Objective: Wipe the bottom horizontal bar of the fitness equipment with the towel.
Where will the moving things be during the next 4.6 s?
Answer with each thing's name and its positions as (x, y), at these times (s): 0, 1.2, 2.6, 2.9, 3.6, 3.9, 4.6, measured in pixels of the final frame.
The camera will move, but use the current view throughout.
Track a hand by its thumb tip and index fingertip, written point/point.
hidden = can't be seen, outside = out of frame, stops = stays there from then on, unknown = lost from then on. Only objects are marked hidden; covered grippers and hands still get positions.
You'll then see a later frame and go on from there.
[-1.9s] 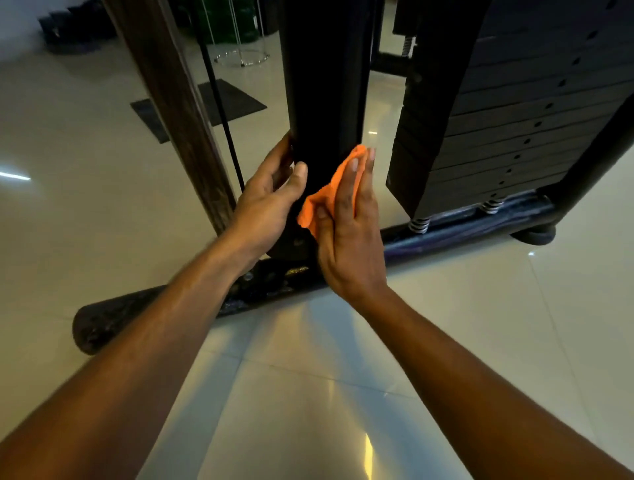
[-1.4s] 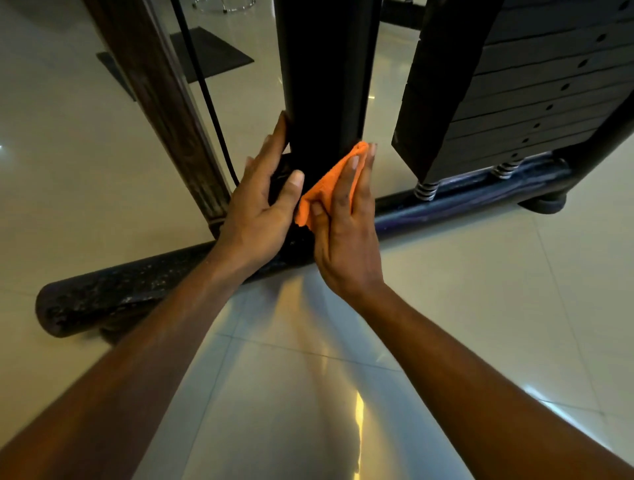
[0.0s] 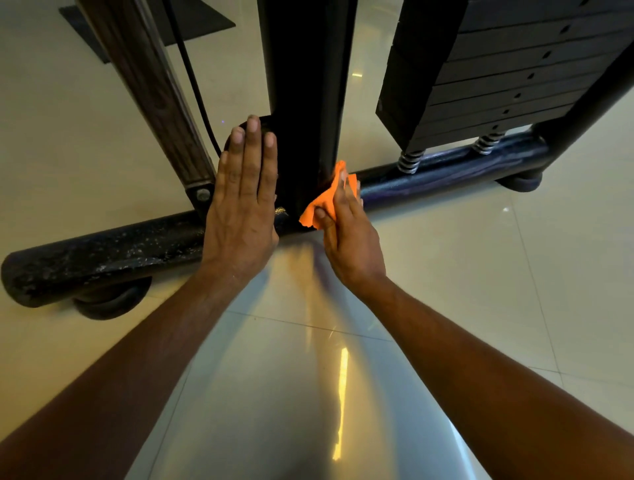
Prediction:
orange towel: (331, 198) (257, 225) (164, 252) (167, 245) (165, 239) (154, 240) (121, 254)
left hand: (263, 192)/(258, 132) (196, 241)/(186, 210) (100, 292)/(80, 256) (114, 286)/(96, 244) (93, 286)/(70, 246) (82, 278)/(37, 248) outside/(26, 275)
right hand: (321, 210)/(344, 172) (227, 234)/(243, 199) (146, 270)/(146, 235) (152, 266)/(150, 225) (146, 265)/(127, 224) (129, 262)/(120, 222) (81, 271)/(77, 233)

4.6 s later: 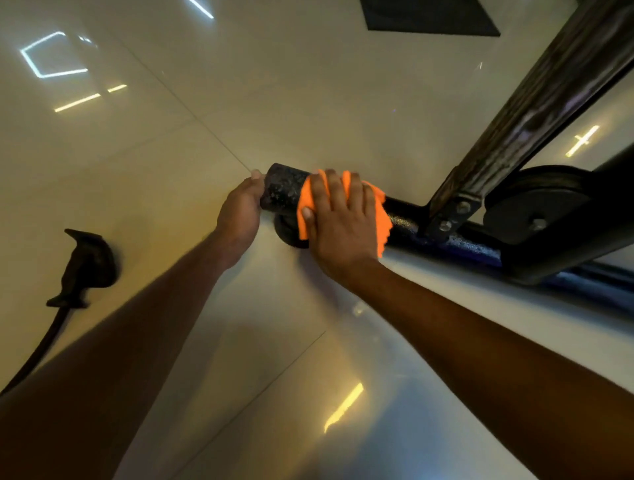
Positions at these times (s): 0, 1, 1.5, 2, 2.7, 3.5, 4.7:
orange towel: (342, 208) (299, 193) (302, 189) (316, 195) (384, 221) (375, 210) outside
left hand: (258, 178)/(280, 186) (217, 151)/(267, 182) (238, 158)/(270, 181) (264, 175)/(280, 172) (322, 211)/(319, 178) (324, 205)/(322, 176) (585, 305)/outside
right hand: (312, 205)/(323, 174) (268, 189)/(284, 159) (274, 194)/(284, 159) (295, 200)/(303, 164) (367, 233)/(372, 193) (358, 216)/(366, 187) outside/(633, 328)

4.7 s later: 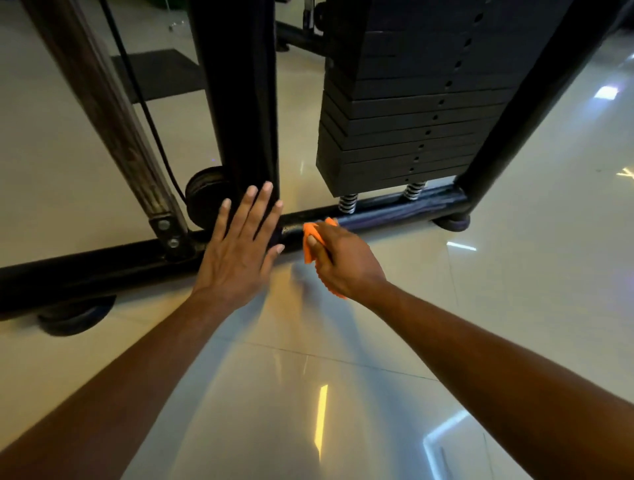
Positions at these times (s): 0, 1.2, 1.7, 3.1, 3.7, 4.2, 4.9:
orange towel: (319, 243) (310, 223) (328, 227) (314, 225) (375, 248) (402, 233) (375, 214)
left hand: (276, 244)/(272, 197) (258, 234)/(259, 202) (256, 235)/(260, 203) (271, 242)/(264, 203) (317, 253)/(313, 212) (345, 233)/(330, 210) (338, 216)/(328, 207)
right hand: (312, 235)/(309, 242) (299, 239)/(299, 209) (309, 242)/(321, 212) (296, 236)/(293, 209) (370, 248)/(366, 227) (395, 234)/(392, 212) (354, 225)/(362, 200)

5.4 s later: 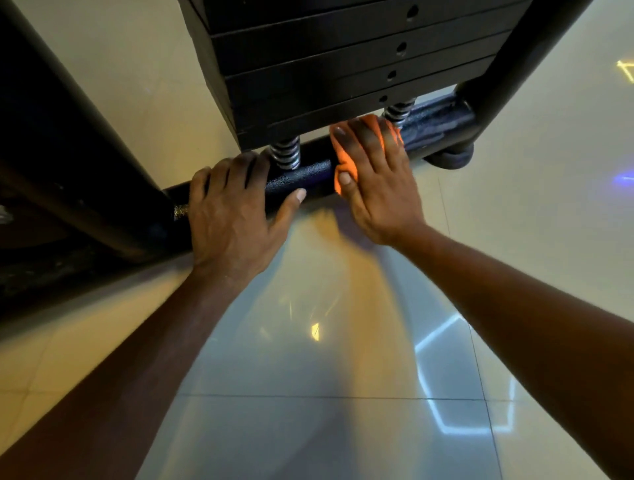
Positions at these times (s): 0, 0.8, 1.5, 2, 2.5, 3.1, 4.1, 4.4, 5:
orange towel: (363, 148) (365, 151) (371, 161) (457, 133) (433, 137) (462, 111) (452, 120) (443, 125) (456, 152)
left hand: (295, 189)/(257, 163) (294, 186)/(258, 161) (308, 228)/(283, 183) (378, 163)/(353, 126) (376, 146)/(357, 118) (389, 149)/(363, 120) (389, 151)/(366, 118) (387, 155)/(366, 119) (386, 167)/(366, 130)
right hand: (348, 166)/(355, 121) (347, 172)/(353, 127) (360, 187)/(358, 144) (431, 153)/(441, 115) (397, 152)/(415, 112) (440, 124)/(447, 91) (431, 135)/(433, 96) (417, 143)/(418, 104) (445, 155)/(437, 133)

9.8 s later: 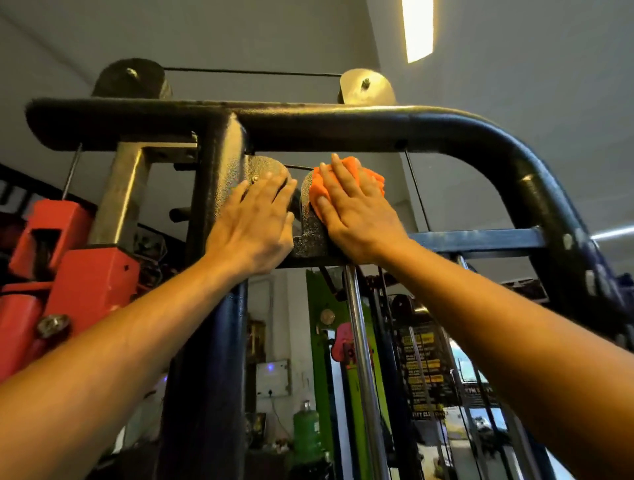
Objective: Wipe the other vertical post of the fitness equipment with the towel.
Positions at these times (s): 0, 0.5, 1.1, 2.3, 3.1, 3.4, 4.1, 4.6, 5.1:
orange towel: (343, 185) (336, 178) (402, 202) (518, 234) (557, 238) (593, 239) (558, 203) (561, 198) (576, 223)
left hand: (293, 212)/(291, 173) (299, 216)/(293, 178) (317, 237)/(326, 199) (445, 253)/(435, 218) (512, 254)/(485, 222) (553, 225)/(530, 214) (503, 149)/(512, 189) (506, 149)/(515, 191) (517, 152)/(516, 192)
right hand: (319, 197)/(326, 162) (318, 188)/(322, 156) (390, 212)/(394, 178) (505, 236)/(500, 209) (550, 250)/(533, 218) (569, 244)/(569, 205) (543, 211)/(555, 173) (545, 206)/(556, 168) (564, 232)/(573, 191)

